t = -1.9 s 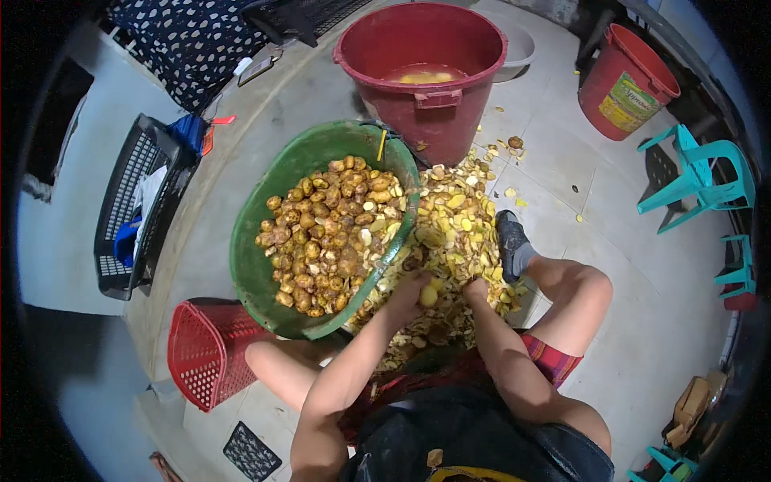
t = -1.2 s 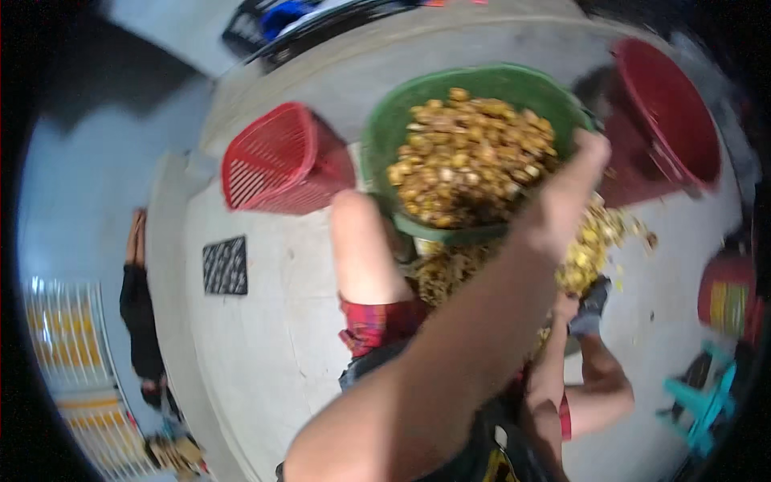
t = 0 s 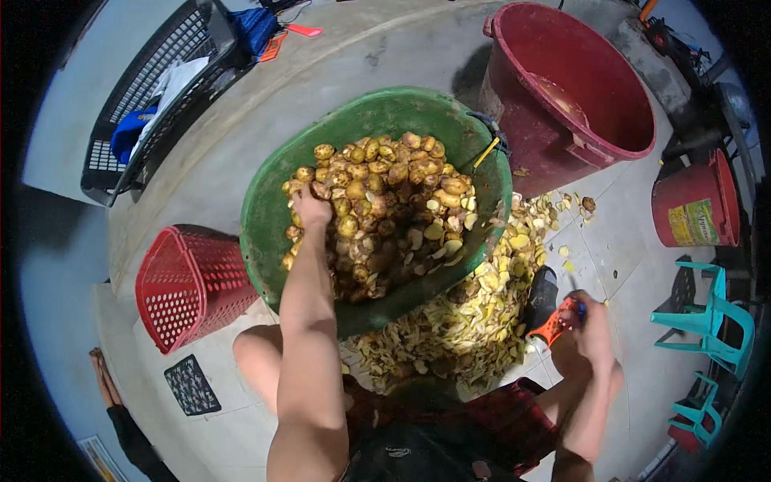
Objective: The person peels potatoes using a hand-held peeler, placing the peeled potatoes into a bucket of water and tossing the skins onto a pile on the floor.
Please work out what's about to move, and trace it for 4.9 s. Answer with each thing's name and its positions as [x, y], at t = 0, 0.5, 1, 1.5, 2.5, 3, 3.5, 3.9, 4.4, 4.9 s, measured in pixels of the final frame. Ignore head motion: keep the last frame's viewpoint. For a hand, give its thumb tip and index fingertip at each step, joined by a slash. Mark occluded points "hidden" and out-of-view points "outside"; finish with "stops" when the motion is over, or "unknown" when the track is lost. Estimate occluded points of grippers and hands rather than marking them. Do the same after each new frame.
large potato: hidden hidden [443, 260] [448, 325] [435, 342] [435, 310] [441, 325] [443, 340] [443, 338] [434, 327]
orange peeler: [551, 328] [506, 327] [468, 357] [442, 405] [439, 379] [431, 388] [428, 411] [430, 416] [437, 397] [438, 388]
blue-handled knife: [578, 310] [524, 309] [484, 290] [476, 329] [460, 327] [460, 334] [462, 346] [463, 347] [463, 335] [463, 334]
left hand: [320, 204]/[305, 185] [323, 205]/[314, 201] [438, 272]/[429, 258] [450, 334]/[443, 317] [429, 364]/[436, 316] [435, 326]/[424, 292] [446, 338]/[434, 315] [444, 345]/[436, 338] [446, 354]/[434, 331] [423, 350]/[435, 293]
right hand: [569, 315]/[569, 300] [523, 319]/[519, 303] [468, 307]/[478, 290] [457, 341]/[470, 320] [451, 341]/[459, 338] [444, 341]/[459, 327] [443, 352]/[457, 334] [446, 355]/[456, 339] [452, 349]/[459, 342] [448, 345]/[459, 339]

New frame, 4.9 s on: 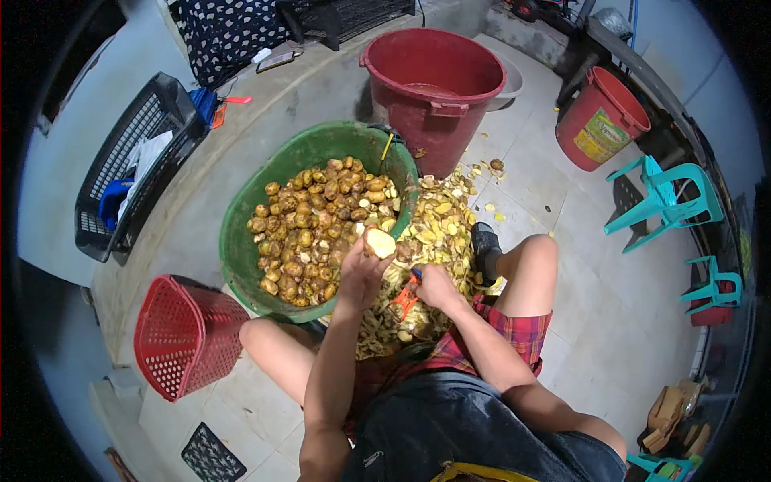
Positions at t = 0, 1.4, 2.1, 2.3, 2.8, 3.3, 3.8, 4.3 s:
large potato: [378, 245] [393, 253] [384, 245] [386, 247] [399, 255] [391, 252] [400, 259] [398, 257]
blue-handled knife: [417, 274] [412, 266] [423, 257] [414, 252] [421, 261] stops
left hand: [374, 256]/[373, 227] [393, 264]/[379, 244] [376, 249]/[374, 228] [378, 253]/[372, 231] [394, 265]/[389, 243] [389, 260]/[381, 239] [392, 270]/[390, 240] [395, 270]/[391, 245]
right hand: [409, 286]/[416, 279] [418, 271]/[415, 262] [414, 266]/[426, 261] [417, 251]/[417, 263] [397, 272]/[417, 270] [400, 268]/[415, 269] [398, 277]/[419, 271] [400, 273]/[421, 272]

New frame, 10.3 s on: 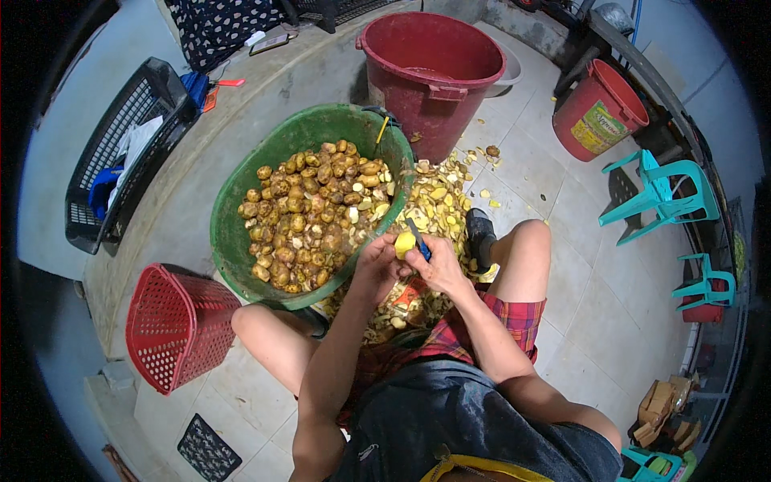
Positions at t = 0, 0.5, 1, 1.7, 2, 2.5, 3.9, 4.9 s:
orange peeler: [406, 295] [406, 295] [406, 295] [406, 295] [406, 295] [406, 295] [406, 295] [420, 255]
blue-handled knife: [422, 246] [422, 255] [422, 251] [419, 256] [417, 257] [420, 256] [429, 234] [439, 250]
left hand: [385, 244]/[403, 235] [390, 250]/[396, 242] [388, 245]/[397, 233] [388, 248]/[393, 237] [388, 249]/[394, 237] [389, 250]/[394, 237] [390, 248]/[393, 244] [318, 244]/[321, 242]
right hand: [403, 254]/[410, 254] [403, 253]/[415, 263] [398, 260]/[417, 261] [399, 259]/[418, 261] [399, 261]/[418, 263] [398, 259]/[412, 261] [417, 236]/[425, 242] [434, 262]/[438, 253]

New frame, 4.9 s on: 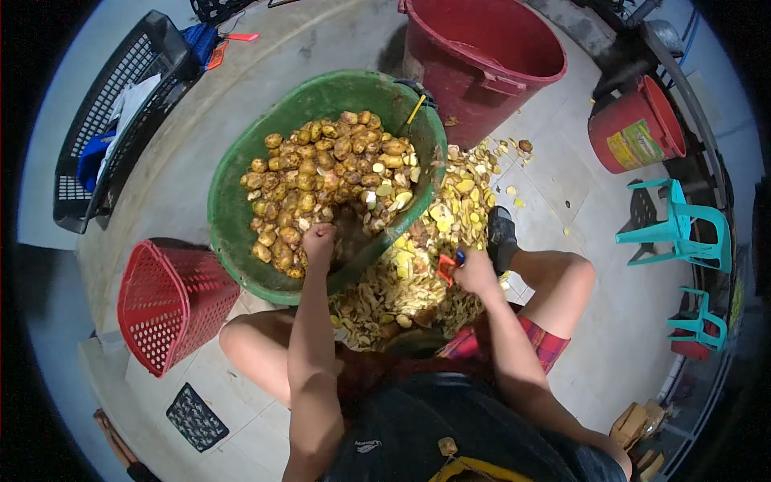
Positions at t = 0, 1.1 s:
orange peeler: [445, 269] [433, 240]
blue-handled knife: [460, 257] [451, 214]
left hand: [326, 228]/[329, 226] [341, 187]/[337, 171]
right hand: [453, 270]/[459, 259] [441, 228]/[447, 204]

